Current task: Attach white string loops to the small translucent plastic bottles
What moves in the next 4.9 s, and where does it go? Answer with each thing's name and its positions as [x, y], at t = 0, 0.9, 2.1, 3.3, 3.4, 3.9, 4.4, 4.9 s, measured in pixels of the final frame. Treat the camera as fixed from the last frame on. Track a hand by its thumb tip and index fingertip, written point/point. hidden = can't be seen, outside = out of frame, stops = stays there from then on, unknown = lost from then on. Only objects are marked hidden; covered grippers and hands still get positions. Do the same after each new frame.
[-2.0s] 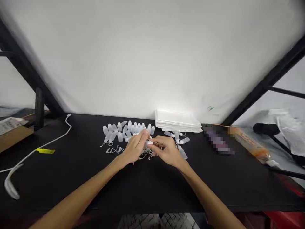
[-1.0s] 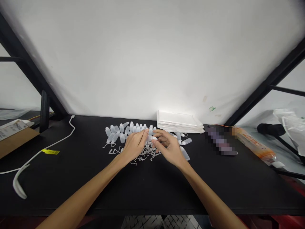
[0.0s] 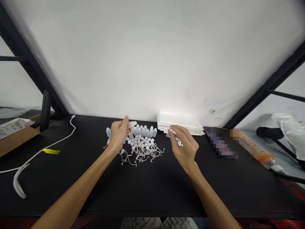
small white bottle cap: [170, 131] [157, 140] hidden hidden hidden hidden hidden hidden
small translucent plastic bottle: hidden hidden [153, 137] [156, 138] [156, 138] [146, 134] [149, 134] [151, 134]
white string loop: hidden hidden [159, 134] [163, 134] [162, 134] [164, 135] [158, 145] hidden
left hand: [130, 117]/[128, 130] [136, 119]/[135, 133] [157, 138]/[158, 139] [158, 138]/[154, 148] [159, 138]/[153, 148] [150, 132]/[150, 136] [152, 136]/[152, 133] [152, 137]/[154, 131]
right hand: [172, 135]/[168, 130] [161, 141]/[156, 138] [160, 135]/[157, 138] [165, 133]/[163, 134] [165, 133]/[163, 135] [169, 132]/[166, 136] [162, 143]/[158, 145] [164, 137]/[160, 137]

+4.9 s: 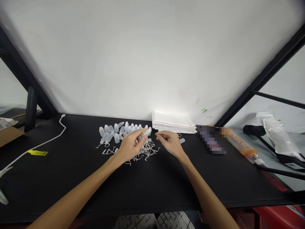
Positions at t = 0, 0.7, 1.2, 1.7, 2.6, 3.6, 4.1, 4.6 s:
small translucent plastic bottle: [145, 133] [165, 131] hidden hidden hidden hidden hidden hidden
small translucent plastic bottle: hidden hidden hidden hidden [172, 133] [174, 127] [149, 135] [145, 141]
small white bottle cap: hidden hidden hidden hidden hidden hidden [145, 132] [149, 140]
left hand: [147, 136]/[148, 130] [145, 134]/[144, 125] [136, 125]/[137, 125] [136, 124]/[133, 133] [143, 133]/[139, 139] [148, 139]/[149, 140] [147, 132]/[149, 133] [150, 140]/[151, 140]
right hand: [158, 135]/[155, 135] [160, 129]/[160, 127] [154, 134]/[151, 131] [151, 132]/[149, 132] [171, 135]/[171, 131] [171, 125]/[175, 125] [152, 136]/[150, 140] [154, 137]/[151, 138]

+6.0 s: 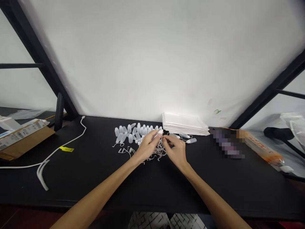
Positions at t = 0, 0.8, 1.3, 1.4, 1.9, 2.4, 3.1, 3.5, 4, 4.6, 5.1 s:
small translucent plastic bottle: [157, 135] [157, 144] [155, 141] [154, 142] [154, 143] [153, 143] [136, 131] [142, 131] hidden hidden hidden
small white bottle cap: [161, 132] [160, 144] [159, 142] [158, 142] [158, 143] [156, 146] [166, 138] [165, 140] [164, 140] hidden hidden
left hand: [162, 132]/[163, 135] [159, 135]/[157, 143] [156, 131]/[153, 140] [156, 131]/[153, 140] [156, 132]/[152, 141] [158, 131]/[147, 141] [141, 118]/[138, 136] [146, 124]/[145, 135] [146, 132]/[148, 132] [150, 133]/[152, 131] [160, 138]/[163, 138]
right hand: [165, 139]/[162, 138] [162, 140]/[164, 150] [159, 144]/[157, 142] [160, 145]/[156, 144] [160, 144]/[156, 143] [162, 151]/[153, 150] [168, 143]/[163, 139] [167, 140]/[164, 136] [167, 141]/[164, 138] [167, 139]/[162, 138] [162, 137]/[160, 139]

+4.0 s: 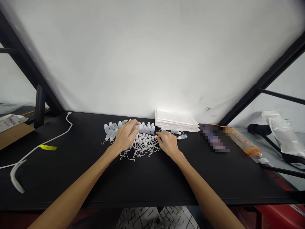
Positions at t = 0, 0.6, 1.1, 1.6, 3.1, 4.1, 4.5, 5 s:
small translucent plastic bottle: hidden hidden [148, 134] [150, 133] [139, 124] [164, 137] hidden hidden
left hand: [137, 128]/[139, 128] [141, 129]/[143, 128] [151, 134]/[154, 135] [154, 132]/[149, 142] [143, 125]/[140, 122] [147, 129]/[145, 119] [145, 128]/[145, 121] [146, 129]/[146, 123]
right hand: [159, 137]/[156, 135] [158, 135]/[154, 134] [153, 134]/[151, 135] [159, 131]/[155, 132] [151, 137]/[152, 141] [163, 123]/[163, 124] [157, 127]/[156, 126] [163, 136]/[163, 135]

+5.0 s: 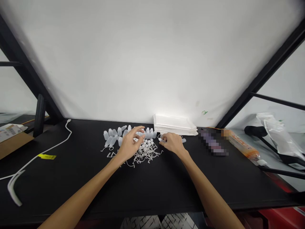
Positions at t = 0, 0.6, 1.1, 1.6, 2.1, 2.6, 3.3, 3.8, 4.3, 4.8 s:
small translucent plastic bottle: [163, 140] [156, 137] [150, 136] [147, 138] [144, 136] [139, 131] [143, 145] stops
small white bottle cap: hidden [151, 134] [152, 134] [149, 137] [146, 134] [140, 126] [146, 145] stops
left hand: [145, 135]/[145, 128] [150, 137]/[152, 135] [149, 139]/[153, 132] [148, 138]/[152, 137] [147, 134]/[148, 138] [141, 127]/[143, 130] [143, 137]/[144, 140] [142, 136]/[142, 141] [143, 136]/[142, 141] [146, 132]/[143, 140]
right hand: [162, 141]/[162, 140] [153, 137]/[153, 134] [156, 136]/[152, 130] [155, 136]/[150, 135] [157, 131]/[152, 131] [145, 142]/[142, 145] [145, 143]/[146, 151] [145, 146]/[143, 143] [145, 146]/[142, 144] [151, 143]/[145, 142]

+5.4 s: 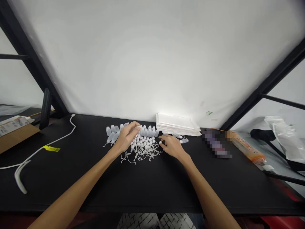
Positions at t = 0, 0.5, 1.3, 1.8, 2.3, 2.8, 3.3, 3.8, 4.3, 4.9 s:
small translucent plastic bottle: hidden hidden hidden hidden [154, 133] [149, 135] [148, 137] [150, 136] [151, 135] [168, 136]
left hand: [141, 128]/[140, 132] [142, 128]/[142, 132] [144, 130]/[144, 133] [145, 130]/[145, 133] [149, 132]/[152, 132] [153, 137]/[154, 139] [153, 138]/[151, 136] [153, 137]/[154, 139] [154, 136]/[152, 142] [151, 135]/[152, 133]
right hand: [162, 143]/[159, 139] [161, 142]/[157, 138] [157, 146]/[156, 140] [154, 147]/[155, 143] [157, 135]/[155, 136] [154, 137]/[152, 138] [155, 137]/[151, 138] [157, 136]/[153, 138] [159, 133]/[155, 135] [171, 129]/[168, 130]

